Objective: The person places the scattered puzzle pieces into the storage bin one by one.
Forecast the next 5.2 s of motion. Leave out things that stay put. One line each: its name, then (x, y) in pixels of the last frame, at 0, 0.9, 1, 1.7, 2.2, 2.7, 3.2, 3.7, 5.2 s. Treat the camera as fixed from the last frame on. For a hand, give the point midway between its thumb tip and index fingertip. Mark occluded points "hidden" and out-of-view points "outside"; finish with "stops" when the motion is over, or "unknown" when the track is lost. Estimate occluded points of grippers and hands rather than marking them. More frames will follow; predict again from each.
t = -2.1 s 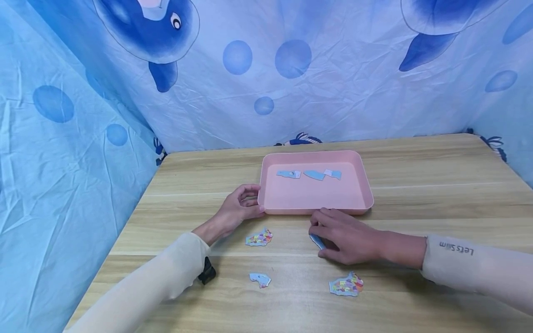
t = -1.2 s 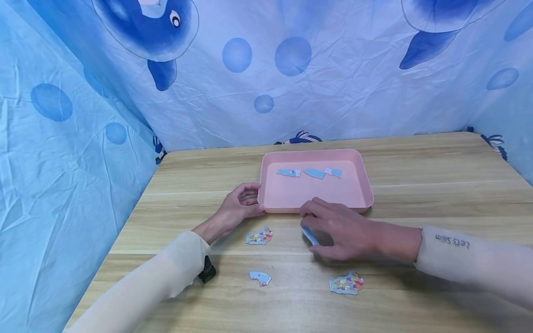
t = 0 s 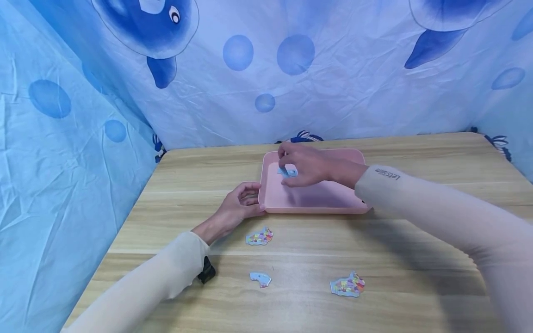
narrow light blue puzzle piece: (285, 172) (280, 190) stops
right hand: (278, 177) (273, 195) (274, 195) (267, 196) (274, 215) (292, 230) (305, 239) (317, 262) (348, 291)

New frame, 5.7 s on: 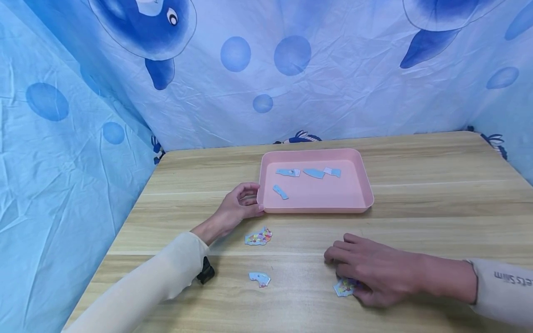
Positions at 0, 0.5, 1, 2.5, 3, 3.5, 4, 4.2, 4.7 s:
large multicolored puzzle piece: (347, 287) (346, 284) (334, 261) (296, 181) (292, 187) (298, 190) (297, 192) (298, 192) (303, 190)
right hand: (351, 289) (348, 285) (338, 264) (297, 183) (288, 189) (299, 191) (297, 190) (294, 188) (289, 184)

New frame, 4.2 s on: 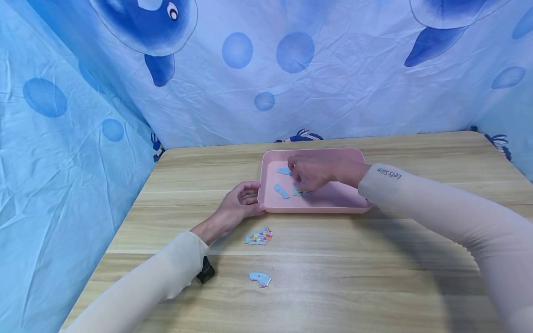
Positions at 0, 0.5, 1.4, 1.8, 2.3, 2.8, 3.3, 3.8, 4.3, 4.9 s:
right hand: (296, 188) (291, 183) (275, 213) (270, 230) (265, 246) (253, 275) (257, 284) (259, 285) (261, 283) (257, 285)

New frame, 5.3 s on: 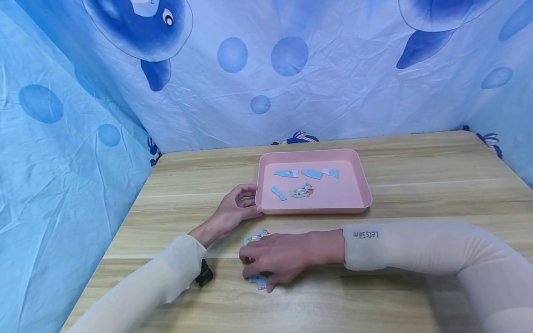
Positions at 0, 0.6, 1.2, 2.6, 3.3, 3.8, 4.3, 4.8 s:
small curved blue puzzle piece: (259, 281) (263, 282) (271, 279) (299, 226) (310, 187) (316, 176) (315, 176) (318, 185)
right hand: (252, 289) (257, 286) (264, 283) (293, 232) (305, 192) (311, 181) (314, 186) (318, 190)

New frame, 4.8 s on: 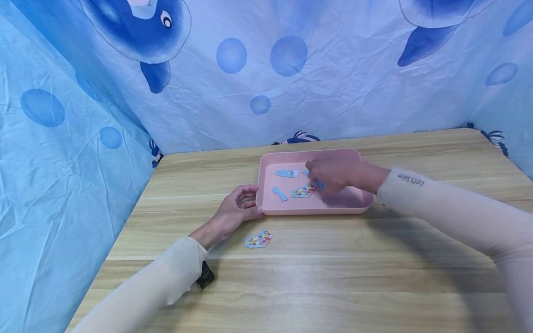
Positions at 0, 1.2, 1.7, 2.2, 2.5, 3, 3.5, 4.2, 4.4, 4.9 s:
right hand: (319, 190) (315, 188) (303, 190) (278, 206) (263, 221) (256, 246) (257, 246) (259, 244) (257, 244) (255, 248)

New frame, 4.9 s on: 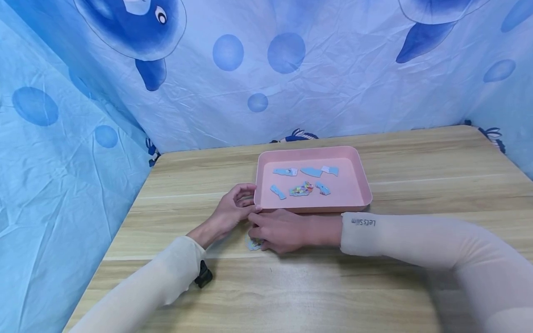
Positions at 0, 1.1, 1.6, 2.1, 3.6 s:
tapered multicolored puzzle piece: (256, 243) (263, 234) (283, 189) (307, 171) hidden
right hand: (254, 247) (261, 236) (278, 194) (302, 177) unknown

